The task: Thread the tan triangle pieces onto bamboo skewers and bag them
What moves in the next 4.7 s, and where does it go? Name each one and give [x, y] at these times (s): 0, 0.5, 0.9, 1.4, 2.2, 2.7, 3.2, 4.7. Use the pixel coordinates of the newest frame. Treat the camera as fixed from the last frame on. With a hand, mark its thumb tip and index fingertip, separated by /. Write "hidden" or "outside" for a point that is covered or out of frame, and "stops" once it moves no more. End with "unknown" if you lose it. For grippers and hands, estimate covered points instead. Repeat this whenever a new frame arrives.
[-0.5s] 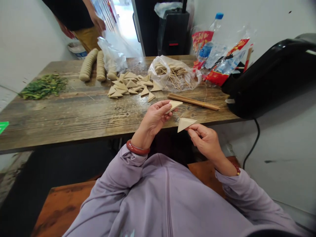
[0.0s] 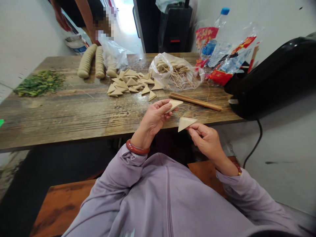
tan triangle piece: [175, 104] [176, 105] [177, 106] [178, 107] [177, 109] stops
left hand: [175, 104]/[172, 103] [177, 106]/[172, 103] [179, 107]/[174, 103] [181, 108]/[176, 105] [179, 105]/[175, 115] [180, 106]/[174, 118] [180, 109]/[177, 118] [179, 110]/[175, 120]

